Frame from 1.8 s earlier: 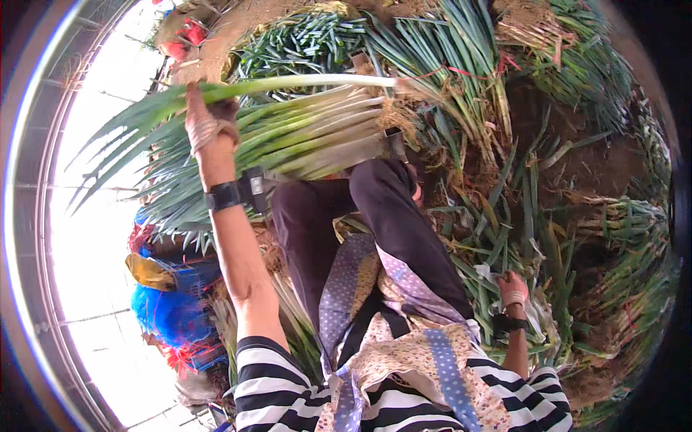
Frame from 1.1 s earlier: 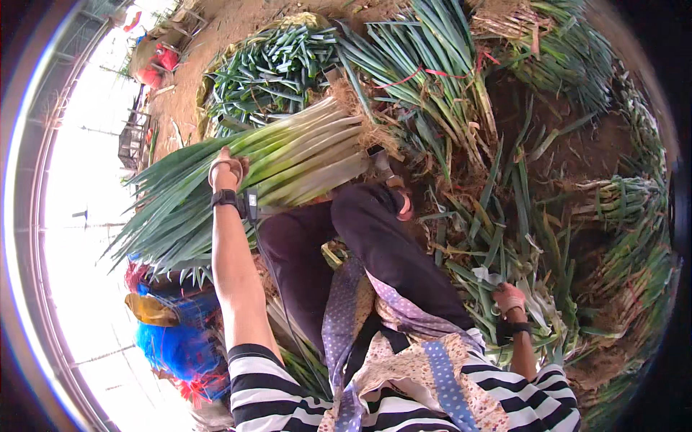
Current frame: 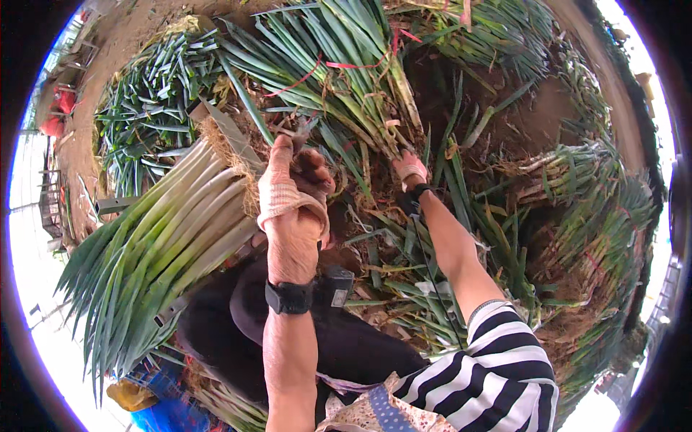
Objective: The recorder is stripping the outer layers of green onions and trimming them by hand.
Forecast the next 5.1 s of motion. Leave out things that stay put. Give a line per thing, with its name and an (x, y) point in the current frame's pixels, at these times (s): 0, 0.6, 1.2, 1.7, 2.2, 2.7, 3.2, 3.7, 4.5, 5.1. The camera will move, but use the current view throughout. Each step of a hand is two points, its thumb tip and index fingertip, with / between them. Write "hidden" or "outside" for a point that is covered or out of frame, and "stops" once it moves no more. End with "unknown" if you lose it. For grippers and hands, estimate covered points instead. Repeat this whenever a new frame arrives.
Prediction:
slender green onion: (362, 89) (375, 135) (403, 130) (400, 110) (398, 159) (406, 155) (368, 170) (329, 179) (336, 183) (361, 226)
left hand: (279, 140)/(293, 146) (333, 134)/(342, 151) (419, 187)/(411, 165) (361, 145)/(358, 163) (380, 139)/(391, 138) (409, 162)/(393, 135) (351, 160)/(384, 144) (308, 144)/(352, 137) (261, 159)/(355, 177) (297, 174)/(367, 217)
right hand: (393, 159)/(404, 151) (425, 231)/(422, 225) (427, 239)/(433, 221) (427, 203)/(435, 188) (436, 282)/(443, 262) (419, 201)/(427, 174) (424, 235)/(427, 229) (450, 231)/(455, 208) (398, 211)/(393, 190) (382, 258)/(386, 247)

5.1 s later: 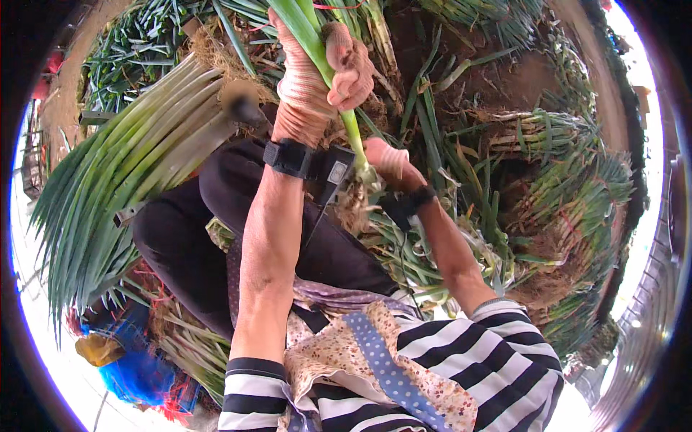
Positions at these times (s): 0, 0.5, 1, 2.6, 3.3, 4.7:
slender green onion: (324, 67) (295, 77) (284, 81) (281, 67) (118, 169) hidden
left hand: (277, 18)/(331, 59) (219, 24)/(283, 36) (213, 32)/(269, 44) (217, 18)/(256, 33) unknown
right hand: (350, 170)/(354, 163) (424, 222)/(429, 221) (434, 194)/(439, 183) (461, 254)/(476, 228) (445, 224)/(446, 218) (384, 187)/(387, 182)

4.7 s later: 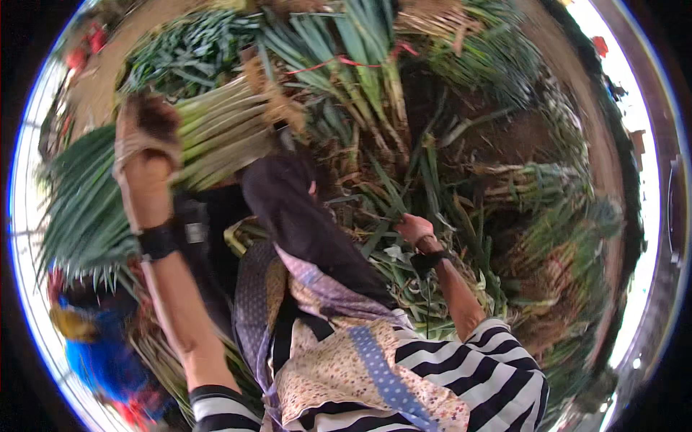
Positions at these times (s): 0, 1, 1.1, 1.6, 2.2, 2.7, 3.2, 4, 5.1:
thick green onion with broad leaves: hidden hidden hidden hidden (379, 106) (379, 103) (398, 102) (413, 100) (416, 105)
left hand: (135, 101)/(148, 98) (317, 67)/(330, 75) (316, 67)/(329, 75) (325, 63)/(337, 71) (345, 66)/(357, 74) (341, 66)/(352, 75) (382, 92)/(385, 111) (404, 120)/(403, 137) (431, 100)/(420, 102)
right hand: (396, 228)/(399, 224) (403, 154)/(408, 151) (400, 156)/(405, 154) (401, 137)/(407, 132) (395, 153)/(405, 149) (394, 143)/(403, 142) (437, 187)/(446, 180) (452, 185)/(459, 176) (426, 162)/(439, 140)

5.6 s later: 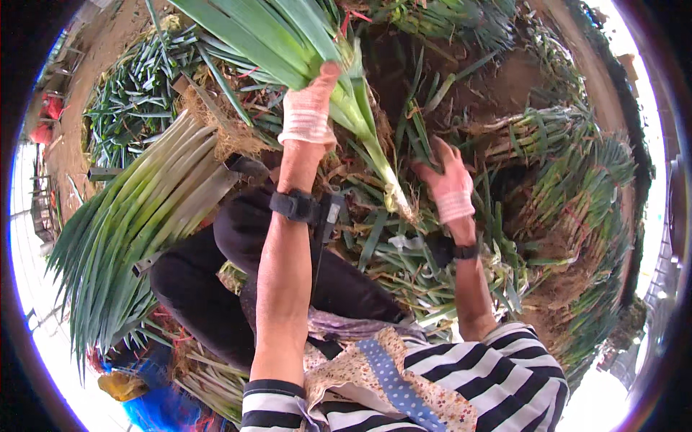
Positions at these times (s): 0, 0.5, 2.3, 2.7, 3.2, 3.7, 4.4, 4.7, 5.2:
thick green onion with broad leaves: (341, 103) (314, 111) (289, 117) (282, 115) (291, 116) (285, 120) (281, 124) (271, 125) (300, 125)
left hand: (329, 60)/(321, 68) (251, 84)/(322, 90) (219, 74)/(267, 71) (199, 98)/(263, 83) (207, 80)/(284, 72) (186, 81)/(263, 83) (193, 75)/(242, 74) (195, 79)/(227, 79) (241, 58)/(264, 69)
right hand: (415, 167)/(432, 139) (373, 182)/(377, 175) (459, 277)/(462, 272) (372, 152)/(385, 124) (379, 143)/(378, 132) (399, 209)/(399, 200) (426, 225)/(432, 200) (406, 241)/(404, 225) (406, 241)/(407, 239)

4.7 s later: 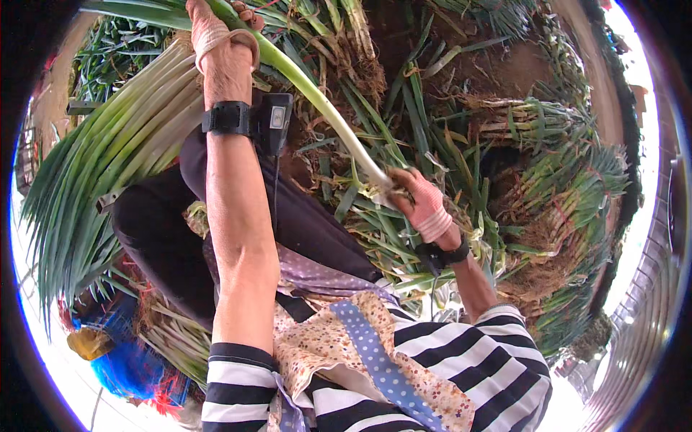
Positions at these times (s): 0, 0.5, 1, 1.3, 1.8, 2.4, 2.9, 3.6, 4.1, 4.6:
thick green onion with broad leaves: (263, 49) (295, 50) (266, 48) (285, 47) (285, 46) (353, 42) (105, 53) (103, 156) (97, 176) (103, 192)
left hand: outside/(226, 2) outside outside/(238, 6) outside/(256, 6) (243, 0)/(258, 11) (358, 14)/(350, 15) (61, 61)/(85, 52) (73, 194)/(75, 182) (73, 188)/(79, 190) (91, 198)/(92, 195)
right hand: (389, 196)/(389, 178) (391, 193)/(393, 191) (461, 219)/(462, 203) (394, 185)/(381, 181) (458, 269)/(455, 261) (369, 104)/(393, 80) (432, 211)/(435, 215) (389, 173)/(398, 168) (219, 78)/(210, 55) (211, 100)/(199, 90)

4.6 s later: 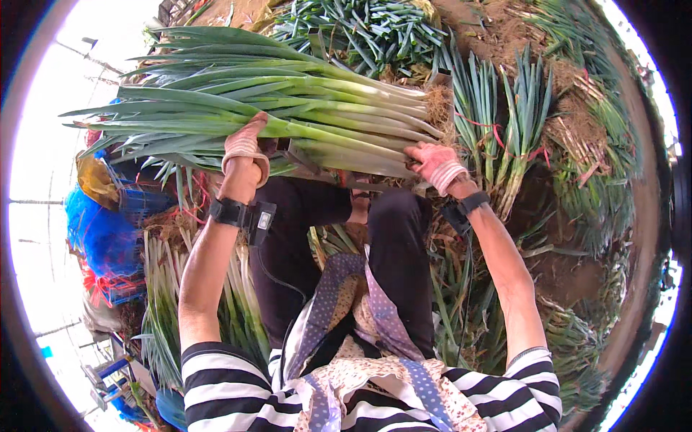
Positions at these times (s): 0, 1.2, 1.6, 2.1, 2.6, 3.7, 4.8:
thick green onion with broad leaves: (272, 126) (286, 119) (289, 129) hidden hidden hidden hidden
left hand: (260, 117)/(257, 113) (264, 126)/(278, 103) (268, 132)/(281, 125) (279, 133)/(284, 129) (272, 176)/(267, 165) (192, 142)/(183, 146) (222, 94)/(208, 81)
right hand: (410, 165)/(407, 149) (417, 156)/(417, 151) (423, 162)/(423, 159) (432, 163)/(438, 156) (433, 158)/(439, 150) (435, 166)/(442, 157) (423, 162)/(423, 160)

